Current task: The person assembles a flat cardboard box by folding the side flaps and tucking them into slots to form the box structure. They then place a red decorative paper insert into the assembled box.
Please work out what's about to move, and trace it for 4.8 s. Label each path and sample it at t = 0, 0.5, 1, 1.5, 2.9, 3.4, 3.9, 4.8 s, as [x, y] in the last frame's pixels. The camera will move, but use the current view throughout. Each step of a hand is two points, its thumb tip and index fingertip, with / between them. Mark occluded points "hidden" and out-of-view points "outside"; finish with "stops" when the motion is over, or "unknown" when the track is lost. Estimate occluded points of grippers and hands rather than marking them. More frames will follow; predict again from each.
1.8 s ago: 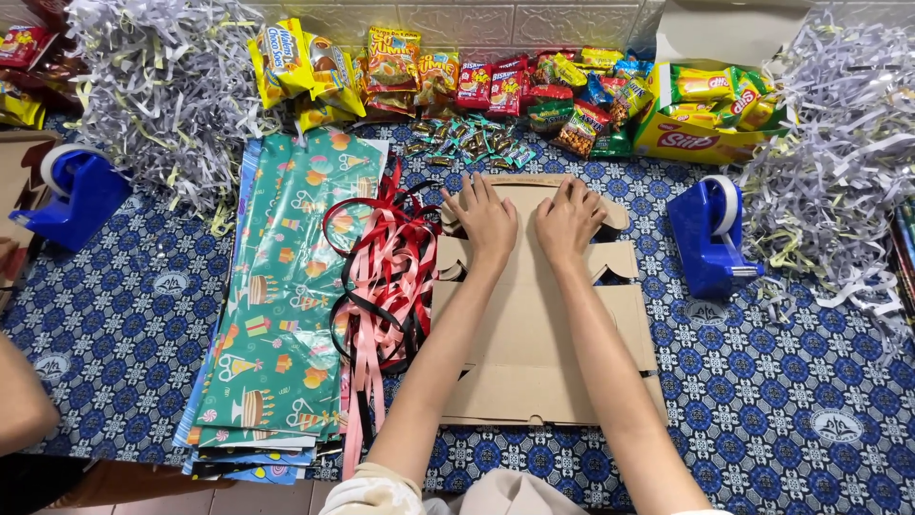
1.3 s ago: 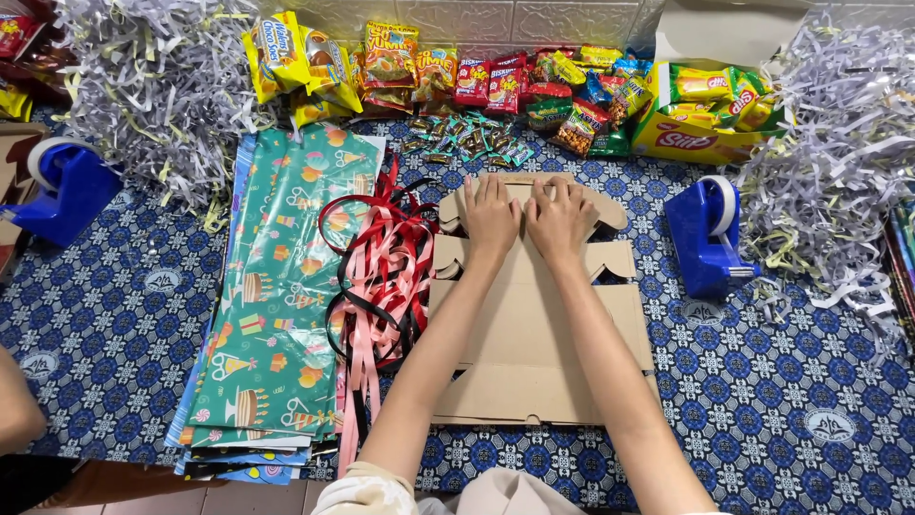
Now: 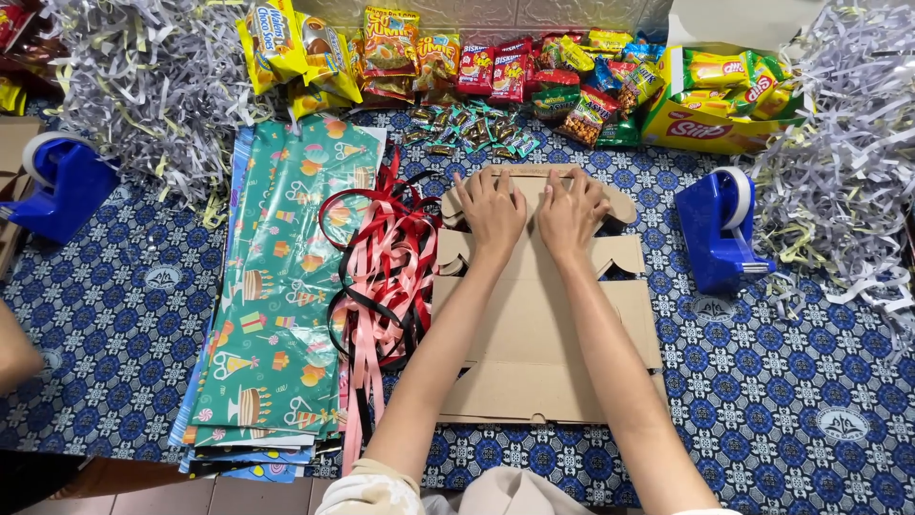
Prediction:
left hand: [516, 191]/[504, 173] [509, 192]/[480, 169] [521, 189]/[523, 184] [521, 190]/[524, 168] [510, 187]/[478, 166] [527, 217]/[519, 186] [553, 315]/[537, 273] [543, 321]/[538, 287]
right hand: [551, 189]/[553, 176] [556, 191]/[578, 170] [553, 194]/[542, 190] [553, 192]/[531, 172] [545, 188]/[571, 164] [543, 187]/[556, 156] [543, 185]/[544, 157] [538, 157]/[549, 155]

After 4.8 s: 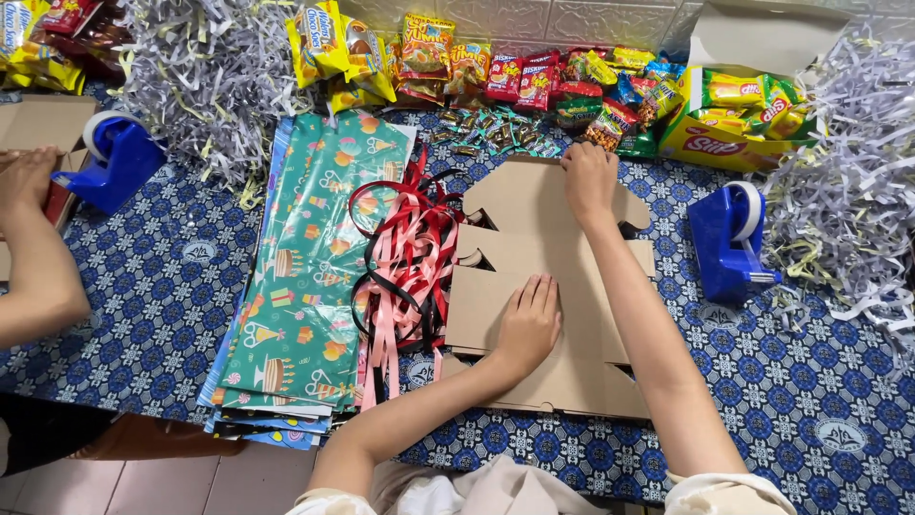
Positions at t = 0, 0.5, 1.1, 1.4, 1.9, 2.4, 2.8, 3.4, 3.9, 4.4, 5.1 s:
flat cardboard box blank with red printed side: [550, 286] [554, 284] [559, 279] [558, 287] [563, 280] [561, 266] [563, 265] [562, 269] [561, 267] [560, 299] [555, 307]
left hand: [556, 316]/[553, 282] [565, 320]/[555, 281] [572, 322]/[564, 278] [573, 340]/[556, 295] [578, 341]/[566, 291] [570, 309]/[555, 266] [572, 303]/[555, 262] [576, 321]/[559, 268] [570, 309]/[555, 259] [569, 319]/[554, 282] [506, 343]/[497, 320]
right hand: [560, 162]/[570, 161] [571, 139]/[571, 139] [598, 126]/[591, 130] [609, 154]/[599, 158] [640, 128]/[628, 131] [587, 138]/[593, 135] [596, 187]/[596, 186] [605, 169]/[601, 177] [593, 215]/[580, 210] [588, 342]/[566, 321] [594, 376]/[553, 346]

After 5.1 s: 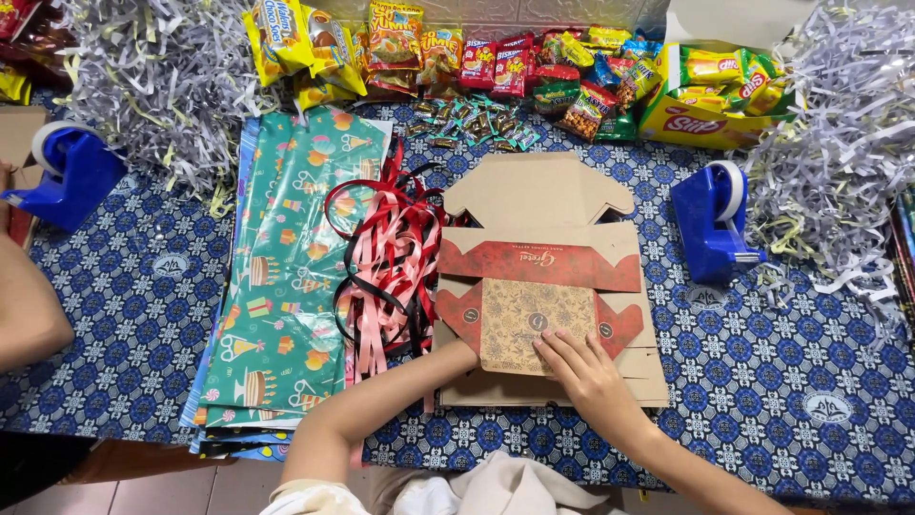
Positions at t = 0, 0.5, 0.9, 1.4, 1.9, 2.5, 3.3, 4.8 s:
left hand: [494, 339]/[484, 315] [485, 362]/[476, 343] [514, 376]/[501, 360] [502, 387]/[487, 375] [527, 387]/[497, 409] [523, 291]/[519, 251] [522, 287]/[517, 249] [518, 294]/[517, 255]
right hand: [582, 371]/[539, 344] [528, 362]/[531, 310] [522, 273]/[529, 258] [521, 278]/[524, 248] [524, 280]/[522, 248] [525, 277]/[520, 246] [530, 276]/[524, 253] [540, 276]/[536, 249]

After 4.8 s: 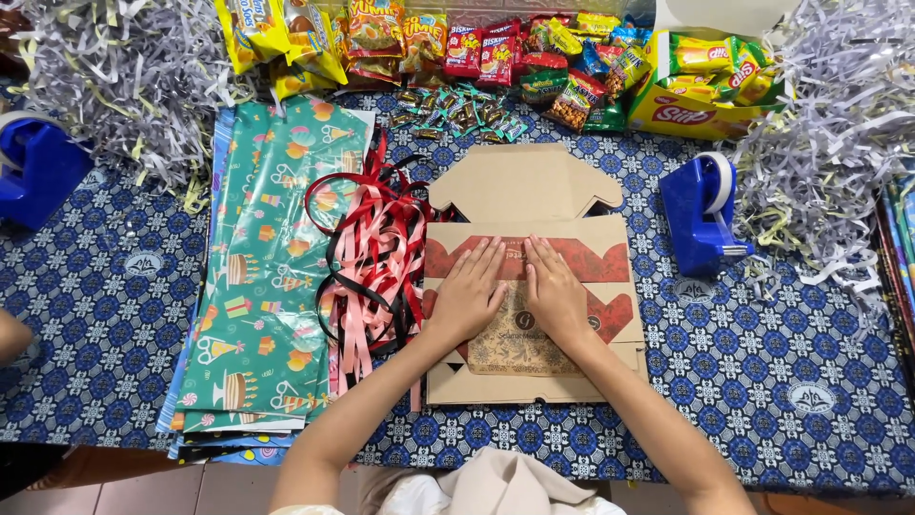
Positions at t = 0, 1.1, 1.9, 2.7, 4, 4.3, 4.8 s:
left hand: [506, 288]/[504, 248] [504, 285]/[505, 246] [532, 293]/[529, 253] [469, 289]/[447, 249] [528, 301]/[522, 259] stops
right hand: [528, 269]/[523, 242] [541, 275]/[550, 246] [550, 274]/[552, 246] [549, 276]/[551, 246] [553, 275]/[548, 247] [578, 262]/[578, 236] [547, 281]/[544, 259]

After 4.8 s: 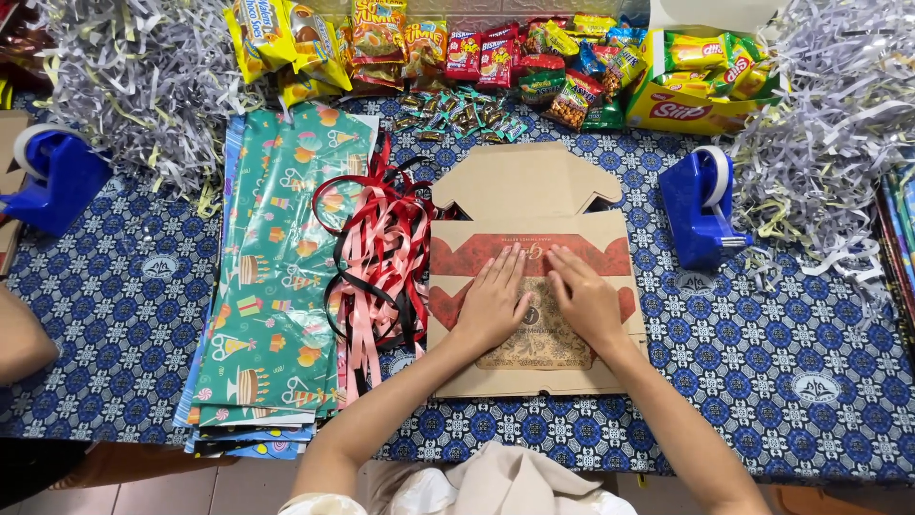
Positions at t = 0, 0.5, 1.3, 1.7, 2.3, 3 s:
left hand: [531, 297]/[524, 256] [531, 297]/[524, 256] [547, 286]/[549, 249] [546, 279]/[538, 246] [512, 283]/[504, 245] [516, 284]/[513, 247]
right hand: [549, 277]/[545, 256] [573, 264]/[575, 240] [549, 277]/[544, 244] [548, 277]/[542, 243] [551, 282]/[520, 257] [561, 278]/[537, 253]

